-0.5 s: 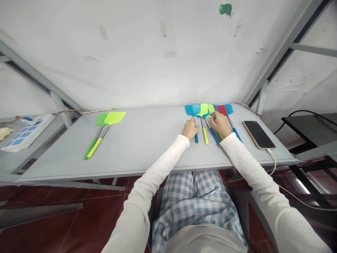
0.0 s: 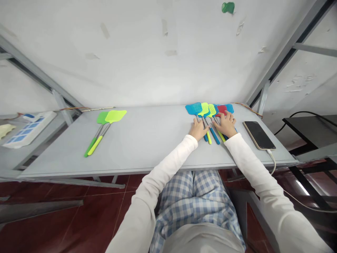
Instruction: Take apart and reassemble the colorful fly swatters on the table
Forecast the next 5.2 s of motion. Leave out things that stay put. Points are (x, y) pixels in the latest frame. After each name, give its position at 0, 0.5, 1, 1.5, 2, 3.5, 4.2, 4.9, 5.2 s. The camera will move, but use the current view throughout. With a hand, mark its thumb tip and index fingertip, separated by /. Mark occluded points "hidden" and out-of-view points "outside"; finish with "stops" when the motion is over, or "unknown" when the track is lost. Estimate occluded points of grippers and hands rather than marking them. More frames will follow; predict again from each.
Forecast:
blue fly swatter: (199, 123) (200, 124) (205, 121) (203, 121) (207, 121) stops
neon yellow fly swatter: (106, 130) (106, 130) (106, 130) (106, 130) (106, 130) (173, 125) (184, 123) (184, 115) (194, 121)
neon yellow fly swatter: (205, 124) (205, 125) (210, 124) (208, 124) (213, 124) stops
blue fly swatter: (210, 124) (213, 125) (213, 123) (212, 122) (216, 123) stops
left hand: (208, 126)/(204, 124) (207, 129)/(203, 124) (212, 128)/(212, 121) (210, 128)/(212, 120) (215, 126)/(217, 120) (169, 128)/(170, 126) (187, 124)/(188, 121) (174, 118)/(173, 118) (186, 123)/(183, 122)
right hand: (213, 121)/(218, 115) (213, 120)/(215, 116) (223, 120)/(229, 116) (218, 121)/(226, 117) (221, 120)/(227, 116) (192, 125)/(186, 117) (194, 122)/(191, 121) (203, 114)/(201, 113) (195, 121)/(194, 121)

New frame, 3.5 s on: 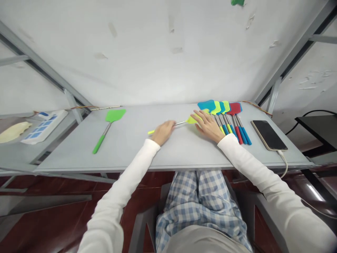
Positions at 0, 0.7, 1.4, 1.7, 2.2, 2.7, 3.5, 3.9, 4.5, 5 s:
neon yellow fly swatter: (178, 124) (189, 122) (189, 114) (199, 120) (197, 118) (205, 118) (192, 113) (201, 112) (191, 116) (192, 121)
left hand: (174, 127)/(175, 125) (192, 123)/(193, 120) (179, 117)/(177, 117) (191, 122)/(188, 121) (183, 120)/(180, 120) (189, 122)/(186, 121) (173, 117)/(170, 118) (168, 116)/(166, 118) (177, 118)/(175, 120) (190, 123)/(186, 123)
right hand: (198, 125)/(191, 116) (199, 121)/(196, 120) (208, 113)/(206, 112) (200, 120)/(199, 120) (205, 114)/(205, 116) (196, 120)/(198, 120) (217, 110)/(215, 107) (235, 106)/(235, 107) (221, 113)/(216, 115) (211, 120)/(206, 122)

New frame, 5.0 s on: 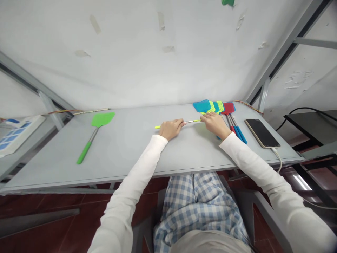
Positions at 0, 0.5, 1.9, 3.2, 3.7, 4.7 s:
neon yellow fly swatter: (188, 122) (187, 122) (202, 116) (195, 119) (185, 123) (203, 123)
left hand: (186, 124)/(182, 124) (189, 123)/(186, 122) (158, 126)/(156, 128) (162, 127)/(155, 128) (182, 128)/(175, 128) unknown
right hand: (207, 120)/(203, 122) (195, 120)/(194, 121) (219, 111)/(219, 115) (226, 114)/(224, 116) (200, 120)/(199, 124) (202, 124)/(202, 121)

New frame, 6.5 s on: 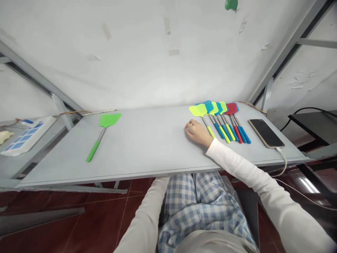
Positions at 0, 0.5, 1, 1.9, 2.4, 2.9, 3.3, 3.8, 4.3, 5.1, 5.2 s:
green fly swatter: (102, 134) (102, 134) (135, 131) (188, 126) (193, 121) (199, 120) (195, 120) (179, 122) (183, 122) (187, 123) (187, 122)
right hand: (186, 129)/(185, 129) (199, 127)/(196, 127) (202, 126)/(199, 127) (197, 124)/(195, 124) (212, 116)/(211, 115) (197, 122)/(200, 123) (218, 114)/(220, 117) (234, 108)/(233, 109) (219, 114)/(217, 117) (194, 122)/(192, 123) (195, 120)/(193, 121)

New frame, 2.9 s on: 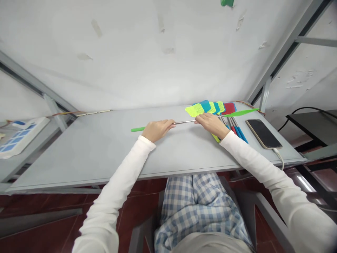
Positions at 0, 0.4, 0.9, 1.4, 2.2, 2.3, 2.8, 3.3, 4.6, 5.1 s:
green fly swatter: (195, 121) (191, 120) (175, 123) (179, 122) (183, 124) (184, 122) (192, 119) (191, 113) (183, 122) (188, 120)
left hand: (175, 126)/(172, 125) (151, 131)/(149, 131) (135, 133)/(134, 134) (158, 129)/(157, 129) (186, 125)/(183, 125) (183, 124)/(180, 124) (174, 123)/(170, 123) (154, 122)/(152, 122) (160, 129)/(155, 131) (180, 127)/(174, 129)
right hand: (193, 123)/(196, 123) (216, 114)/(217, 117) (232, 108)/(230, 109) (216, 114)/(214, 117) (190, 122)/(188, 124) (192, 120)/(190, 121) (199, 116)/(197, 116) (212, 109)/(211, 111) (217, 116)/(212, 118) (203, 114)/(200, 107)

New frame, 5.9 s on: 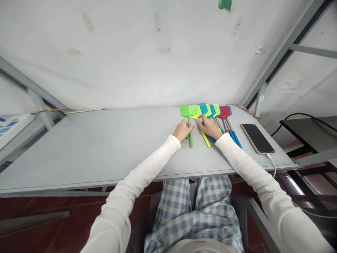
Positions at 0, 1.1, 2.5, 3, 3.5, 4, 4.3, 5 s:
blue fly swatter: (207, 124) (207, 124) (136, 130) (100, 133) stops
neon yellow fly swatter: (201, 127) (197, 129) (139, 133) (103, 135) (99, 133) stops
green fly swatter: (190, 125) (190, 128) (130, 132) (97, 132) stops
neon yellow fly swatter: (212, 125) (212, 125) (143, 132) (106, 135) stops
blue fly swatter: (216, 125) (216, 125) (147, 132) (110, 134) stops
neon yellow fly swatter: (219, 125) (219, 125) (150, 131) (113, 134) stops
blue fly swatter: (223, 126) (215, 128) (154, 131) (117, 134) stops
red fly swatter: (226, 126) (217, 128) (156, 132) (120, 134) stops
blue fly swatter: (230, 127) (220, 129) (159, 132) (123, 134) stops
blue fly swatter: (232, 127) (223, 129) (161, 131) (126, 133) (125, 133) (125, 133) (125, 132) (128, 131)
left hand: (195, 126)/(190, 126) (186, 132)/(188, 124) (165, 131)/(158, 121) (128, 134)/(127, 124) (159, 140)/(160, 133) (148, 124)/(144, 122) (134, 124)/(134, 121) (136, 126)/(132, 122)
right hand: (201, 122)/(199, 118) (211, 122)/(213, 123) (197, 121)/(195, 123) (197, 122)/(195, 124) stops

